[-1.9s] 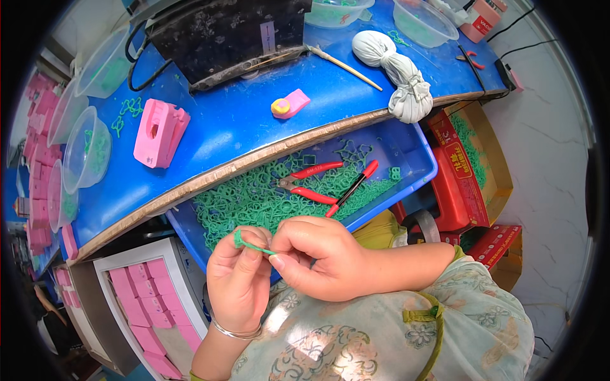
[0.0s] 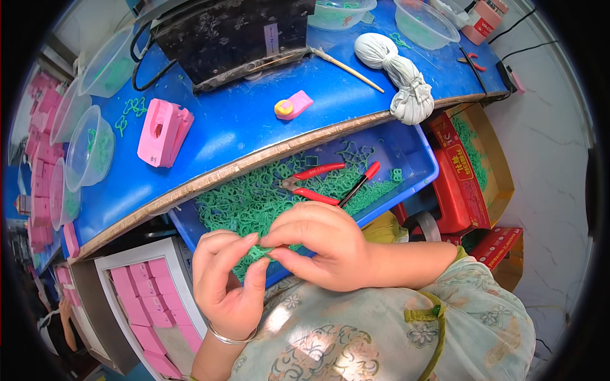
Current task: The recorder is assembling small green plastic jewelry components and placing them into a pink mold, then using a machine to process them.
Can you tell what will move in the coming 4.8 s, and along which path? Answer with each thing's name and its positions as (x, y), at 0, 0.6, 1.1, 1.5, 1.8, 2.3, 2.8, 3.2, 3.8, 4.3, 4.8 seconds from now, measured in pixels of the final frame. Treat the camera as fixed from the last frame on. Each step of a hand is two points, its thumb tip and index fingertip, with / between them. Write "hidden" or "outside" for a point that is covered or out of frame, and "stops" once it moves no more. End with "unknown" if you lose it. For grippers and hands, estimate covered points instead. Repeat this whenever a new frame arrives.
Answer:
small pink mold with insert slot: (165, 132) (165, 132) (165, 132) (165, 132) (165, 132) (165, 132) (165, 132) (165, 132) (167, 137) (201, 218) (207, 226)
pink mold insert with yellow tip: (293, 106) (293, 106) (293, 106) (293, 106) (293, 106) (293, 106) (293, 106) (293, 106) (290, 115) (259, 237) (265, 266)
left hand: (265, 262)/(251, 238) (265, 261)/(233, 231) (273, 272)/(233, 234) (273, 276)/(238, 235) (271, 276)/(238, 234) (278, 267)/(251, 236) (269, 261)/(255, 245) (244, 258)/(243, 244) (181, 151)/(147, 134) (233, 222)/(213, 190) (252, 232)/(232, 202)
right hand: (277, 253)/(270, 238) (281, 247)/(270, 233) (280, 247)/(276, 237) (278, 249)/(279, 243) (282, 252)/(285, 250) (289, 251)/(298, 256) (288, 255)/(298, 261) (444, 35)/(447, 41) (301, 119)/(298, 95) (275, 239)/(262, 214) (268, 268)/(255, 252)

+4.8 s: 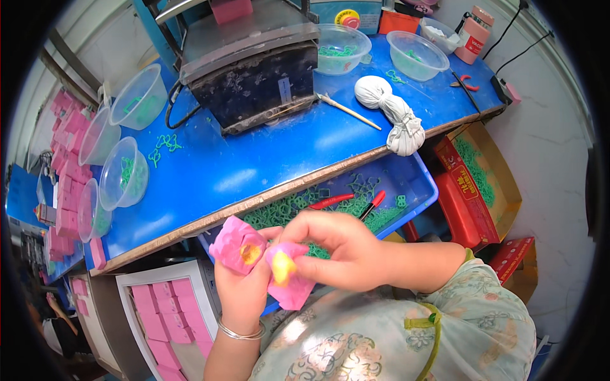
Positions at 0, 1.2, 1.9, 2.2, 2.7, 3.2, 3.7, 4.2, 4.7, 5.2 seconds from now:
small pink mold with insert slot: (238, 246) (287, 285) (304, 296) (289, 279) (279, 266) (282, 278) (287, 273) (292, 273) (286, 271) (282, 264)
pink mold insert with yellow tip: (287, 274) hidden hidden (284, 265) (277, 266) (279, 278) (286, 267) (289, 269) (283, 264) (283, 264)
left hand: (275, 252)/(258, 227) (286, 276)/(280, 252) (310, 287)/(294, 268) (300, 277)/(286, 257) (271, 259)/(260, 249) (262, 265)/(268, 249) (293, 274)/(275, 250) (296, 277)/(277, 253) (285, 267)/(274, 247) (260, 262)/(269, 241)
right hand: (289, 275)/(279, 264) (296, 285)/(294, 253) (283, 255)/(308, 251) (284, 249)/(289, 249) (286, 269)/(281, 255) (294, 289)/(289, 266) (290, 262)/(287, 247) (288, 258)/(289, 249) (293, 266)/(281, 237) (295, 265)/(281, 238)

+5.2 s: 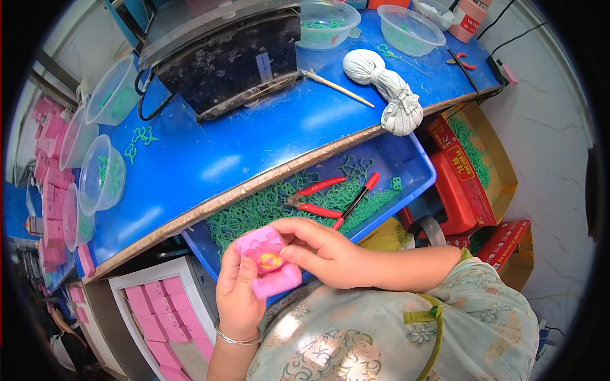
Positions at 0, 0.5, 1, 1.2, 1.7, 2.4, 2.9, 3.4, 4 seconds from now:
small pink mold with insert slot: (268, 262) (272, 261) (273, 263) (311, 262) (163, 267) (229, 201) (248, 245) (250, 247) outside
small pink block mold: outside outside outside outside outside outside outside outside (195, 180)
clear plastic plate: (219, 17) (219, 17) (219, 17) (219, 17) (211, 24) (266, 233) (261, 241) (274, 242) (242, 83)
left hand: (244, 261)/(252, 235) (288, 271)/(263, 242) (289, 286)/(258, 244) (325, 294)/(281, 226) (142, 296)/(169, 239) (259, 235)/(164, 134) (272, 266)/(247, 253) (281, 277)/(256, 270) (214, 178)/(190, 143)
right hand: (283, 261)/(266, 231) (285, 269)/(267, 232) (283, 274)/(274, 246) (283, 208)/(273, 239) outside/(224, 36) (322, 266)/(267, 234) (316, 285)/(271, 261) (323, 292)/(283, 276) (326, 67)/(232, 67)

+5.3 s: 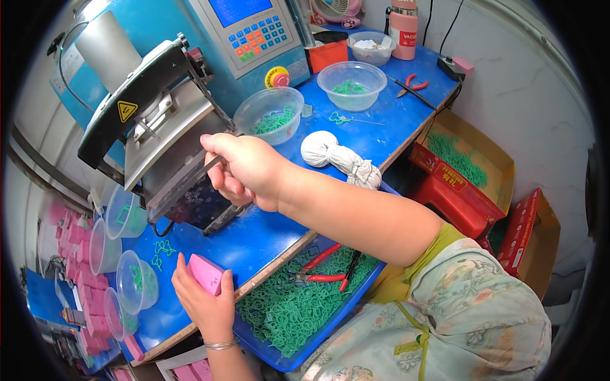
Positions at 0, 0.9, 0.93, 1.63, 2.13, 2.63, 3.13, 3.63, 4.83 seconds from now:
small pink block mold: (207, 274) outside outside outside outside outside outside outside hidden
clear plastic plate: (186, 176) (187, 169) (187, 169) (196, 159) (194, 162) (189, 162) (184, 164) (188, 163) (190, 172)
large square pink mold: (187, 380) (187, 380) (187, 380) (187, 380) (187, 380) (187, 380) (187, 380) (190, 379) (245, 343)
left hand: (227, 275)/(179, 257) outside outside outside outside (218, 366)/(196, 370) (218, 366)/(197, 369) outside (305, 360)/(266, 313)
right hand: (207, 136)/(217, 176) (217, 117)/(237, 159) (218, 113)/(239, 160) (223, 120)/(243, 150) (225, 119)/(243, 151) (225, 119)/(240, 155) (221, 123)/(238, 161) (223, 121)/(238, 162) (274, 360)/(238, 295)

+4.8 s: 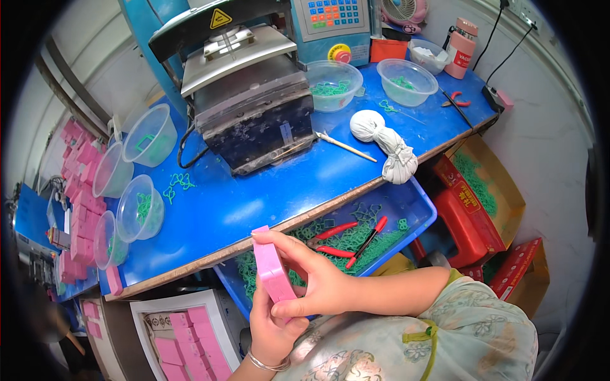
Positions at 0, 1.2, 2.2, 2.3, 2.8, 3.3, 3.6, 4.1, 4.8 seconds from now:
large square pink mold: (273, 273) (253, 212) (276, 193) (271, 194) (265, 208) (278, 275) (286, 275) (292, 280) (277, 275)
green square plastic frame: hidden (240, 223) (256, 215) (220, 214) (149, 134) stops
left hand: (307, 320)/(272, 267) (224, 204)/(223, 222) (245, 227)/(252, 216) (212, 219)/(218, 214) (107, 144)/(122, 155) (283, 311)/(270, 269) (296, 285)/(269, 261) (286, 317)/(283, 275) (289, 313)/(253, 261)
right hand: (274, 314)/(256, 236) (272, 227)/(252, 202) (287, 210)/(294, 208) (284, 219)/(292, 200) (291, 245)/(279, 203) (304, 293)/(295, 261) (291, 278)/(305, 256) (326, 286)/(304, 268) (294, 286)/(280, 264)

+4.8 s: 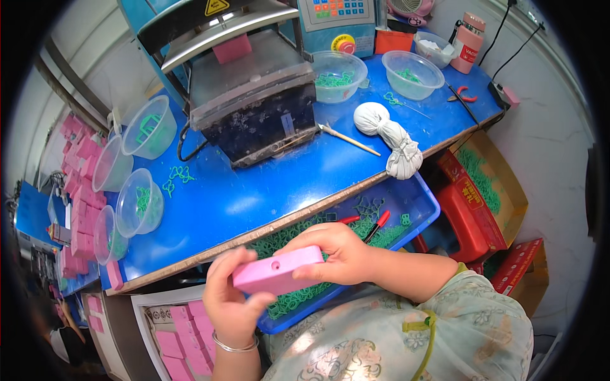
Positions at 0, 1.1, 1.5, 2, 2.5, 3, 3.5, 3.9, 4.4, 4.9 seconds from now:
small pink mold with insert slot: (232, 49) (281, 196) (268, 200) (253, 205) (254, 203) (254, 201) (246, 265) (198, 380) (209, 373) (212, 377)
clear plastic plate: (250, 81) (306, 246) (305, 284) (315, 291) (298, 257) (260, 104) (248, 84) (262, 65) (273, 59) (254, 89)
large square pink mold: (277, 271) (230, 216) (236, 204) (288, 296) (282, 209) (242, 63) hidden hidden hidden hidden
left hand: (289, 310)/(253, 256) (269, 256)/(185, 184) (261, 235)/(210, 189) (312, 311)/(313, 308) (198, 268)/(173, 225) (278, 215)/(232, 174) (269, 273)/(220, 253) (210, 379)/(181, 375) (216, 375)/(196, 370) (185, 344)/(157, 331)
right hand: (295, 281)/(281, 259) (337, 258)/(300, 237) (359, 302)/(317, 285) (346, 314)/(327, 311) (372, 277)/(318, 256) (315, 89)/(281, 87) (322, 55)/(306, 80) (333, 53)/(317, 67) (341, 48)/(325, 59) (335, 115)/(331, 140)

